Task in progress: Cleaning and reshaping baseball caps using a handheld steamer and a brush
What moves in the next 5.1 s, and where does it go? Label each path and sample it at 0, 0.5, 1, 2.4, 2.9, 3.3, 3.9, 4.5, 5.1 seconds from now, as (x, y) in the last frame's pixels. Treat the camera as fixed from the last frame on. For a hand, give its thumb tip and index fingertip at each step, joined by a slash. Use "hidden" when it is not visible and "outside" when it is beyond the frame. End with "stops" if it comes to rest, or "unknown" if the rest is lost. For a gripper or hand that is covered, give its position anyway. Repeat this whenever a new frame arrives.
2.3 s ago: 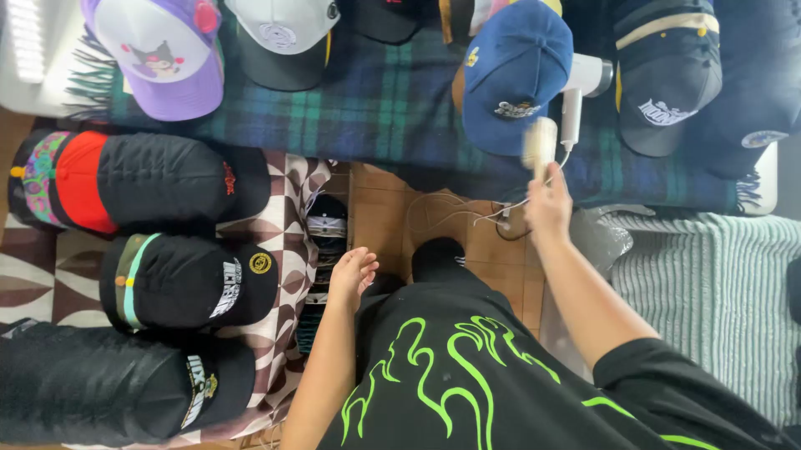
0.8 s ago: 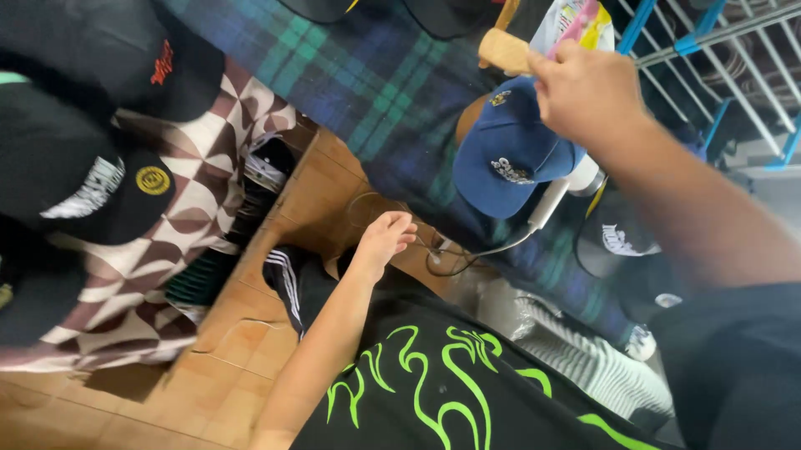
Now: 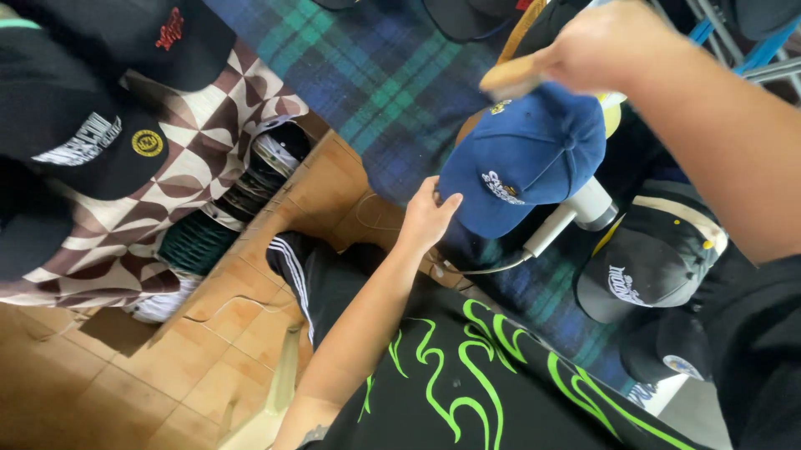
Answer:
wooden brush: (519, 75) (616, 198) (674, 127) (515, 272) (565, 199) (455, 273) (584, 170) (634, 125) (556, 99)
left hand: (457, 195)/(449, 180) (452, 190)/(448, 182) (452, 178)/(445, 167) (380, 181)/(382, 184) (403, 173)/(408, 175) (392, 170)/(396, 172) (439, 163)/(439, 162) (466, 177)/(455, 164) (466, 179)/(450, 168)
right hand: (553, 65)/(546, 74) (637, 232)/(638, 216) (666, 173)/(676, 160) (491, 303)/(510, 287) (535, 213)/(555, 209) (430, 314)/(452, 297) (561, 219)/(579, 200) (640, 166)/(631, 180) (588, 98)/(562, 95)

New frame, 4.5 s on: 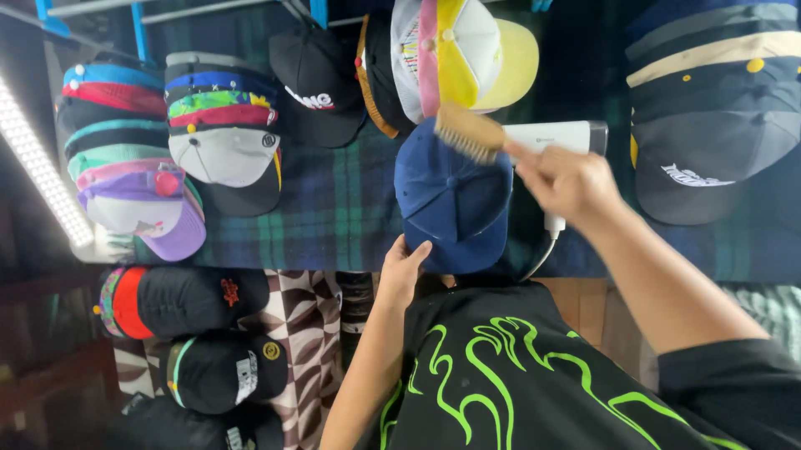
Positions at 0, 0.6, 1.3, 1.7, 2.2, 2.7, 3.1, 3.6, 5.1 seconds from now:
wooden brush: (481, 138) (382, 218) (539, 208) (524, 157) (506, 273) (461, 273) (482, 282) (460, 272) (538, 194)
left hand: (430, 243)/(421, 232) (431, 246)/(420, 239) (435, 245)/(417, 231) (430, 247)/(418, 233) (429, 246)/(417, 226) (419, 245)/(419, 236) (387, 248)/(412, 245) (365, 255)/(402, 258) (359, 247)/(400, 252)
right hand: (516, 165)/(526, 175) (401, 196)/(389, 202) (562, 253)/(558, 227) (531, 208)/(542, 176) (514, 318)/(515, 296) (438, 307)/(462, 282) (507, 313)/(498, 298) (486, 303)/(481, 294) (518, 234)/(545, 216)

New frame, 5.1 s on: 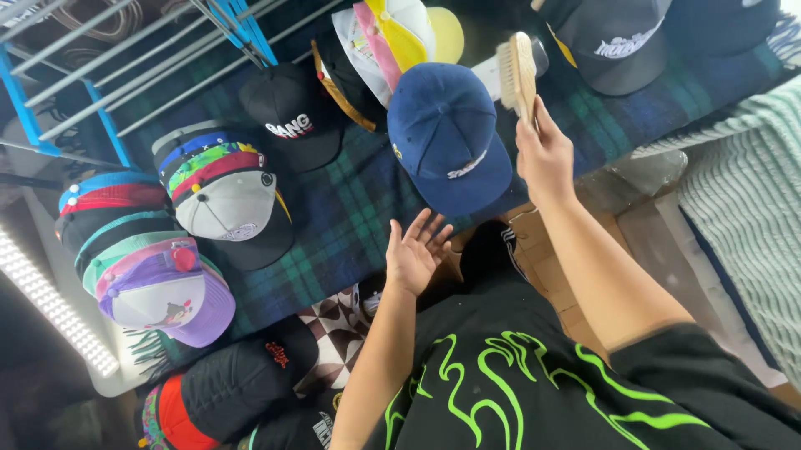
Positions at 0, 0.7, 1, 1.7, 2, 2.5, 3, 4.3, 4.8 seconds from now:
wooden brush: (521, 81) (498, 97) (481, 42) (467, 139) (477, 137) (419, 193) (395, 75) (594, 102) (589, 73)
left hand: (390, 218)/(428, 210) (390, 218)/(425, 209) (389, 219)/(422, 207) (385, 225)/(412, 213) (388, 226)/(416, 213) (388, 249)/(416, 234) (377, 267)/(404, 250) (440, 205)/(438, 208) (450, 174)/(445, 176)
right hand: (522, 122)/(536, 100) (520, 137)/(520, 110) (505, 84)/(506, 48) (497, 178)/(492, 154) (523, 164)/(510, 145) (480, 175)/(436, 181) (431, 70)/(416, 55) (598, 132)/(592, 135) (574, 122)/(579, 88)

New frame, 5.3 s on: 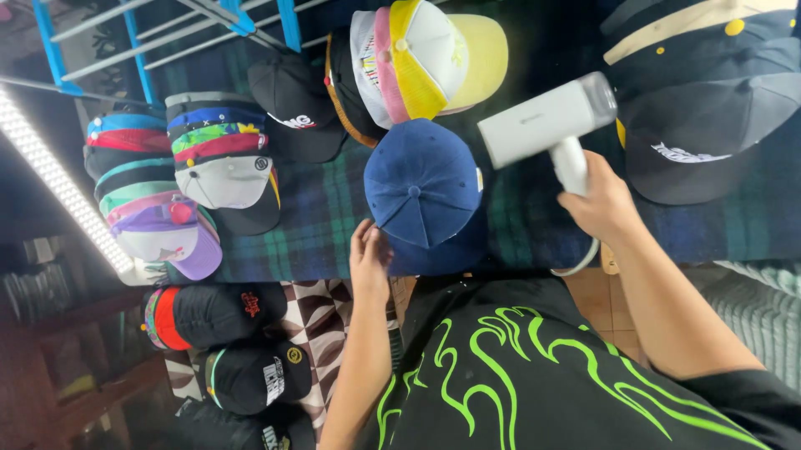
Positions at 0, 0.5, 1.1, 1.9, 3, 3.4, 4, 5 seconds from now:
white handheld steamer: (548, 122) (537, 136) (528, 117) (536, 127) (377, 163) (333, 191) (310, 162) (315, 100)
left hand: (376, 231)/(369, 221) (431, 173)/(410, 141) (421, 175)/(411, 143) (426, 175)/(412, 144) (392, 235)/(369, 187) (351, 262)/(335, 198) (330, 217)/(309, 158) (312, 148)/(322, 120)
right hand: (562, 197)/(577, 154) (546, 203)/(571, 156) (545, 183)/(559, 134) (572, 200)/(578, 141) (414, 281)/(427, 189) (401, 233)/(395, 224) (398, 197)/(395, 191) (389, 181)/(382, 187)

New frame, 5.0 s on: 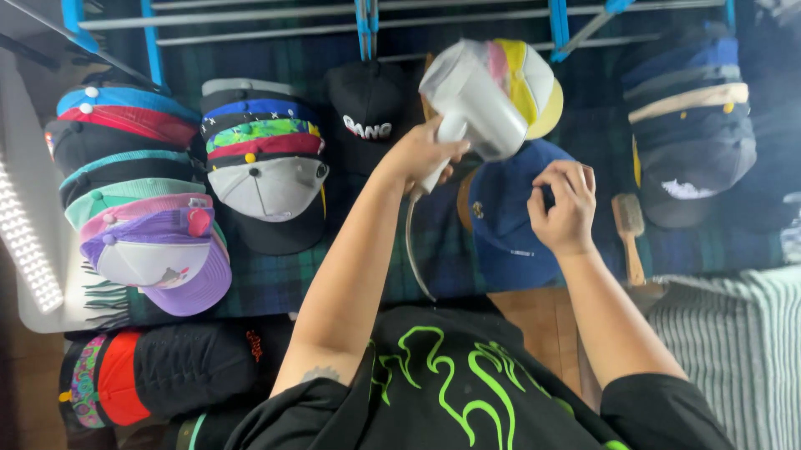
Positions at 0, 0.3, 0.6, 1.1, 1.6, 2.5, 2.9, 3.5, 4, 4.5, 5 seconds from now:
white handheld steamer: (473, 103) (437, 157) (438, 150) (431, 190) (439, 222) (486, 286) (484, 289) (541, 297) (587, 270) (625, 243) (558, 295)
left hand: (470, 147)/(455, 125) (433, 197)/(421, 174) (438, 193)/(429, 171) (435, 231)/(428, 215) (451, 266)/(434, 246) (527, 312)/(510, 302) (526, 305)/(515, 301) (589, 308)/(589, 309) (569, 291)/(567, 287) (590, 272)/(599, 264) (555, 330)/(549, 309)
right hand: (540, 185)/(539, 190) (540, 187)/(539, 191) (542, 184)/(541, 190) (541, 186)/(533, 183) (533, 186)/(517, 180) (525, 206)/(504, 186) (528, 207)/(507, 189) (527, 205)/(506, 189) stops

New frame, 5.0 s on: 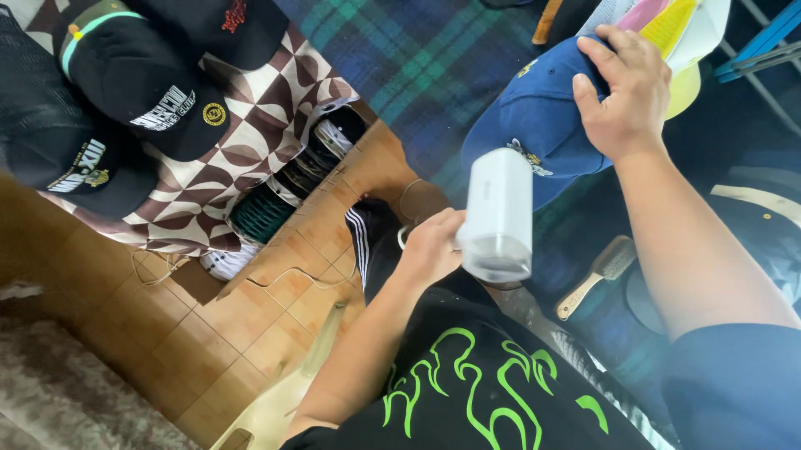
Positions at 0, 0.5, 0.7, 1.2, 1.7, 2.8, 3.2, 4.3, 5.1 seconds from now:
white handheld steamer: (498, 216) (476, 177) (477, 165) (460, 98) (545, 238) (658, 177) (631, 172) (700, 142) (700, 142)
blue baseball cap: (541, 122) (541, 122) (541, 122) (541, 122) (541, 122) (541, 122) (541, 122) (589, 115) (597, 186)
left hand: (462, 245)/(479, 217) (495, 232)/(483, 224) (494, 220)/(481, 215) (487, 153)/(473, 147) (510, 270)/(506, 251) (653, 214)/(638, 207) (605, 200)/(589, 183) (574, 47)/(570, 15) (734, 20)/(784, 32)
right hand: (578, 76)/(582, 41) (580, 76)/(586, 41) (581, 76)/(587, 41) (582, 74)/(589, 42) (580, 75)/(587, 42) (554, 334)/(553, 317) (549, 328)/(544, 312) (645, 153)/(668, 152) (653, 269)/(679, 263)

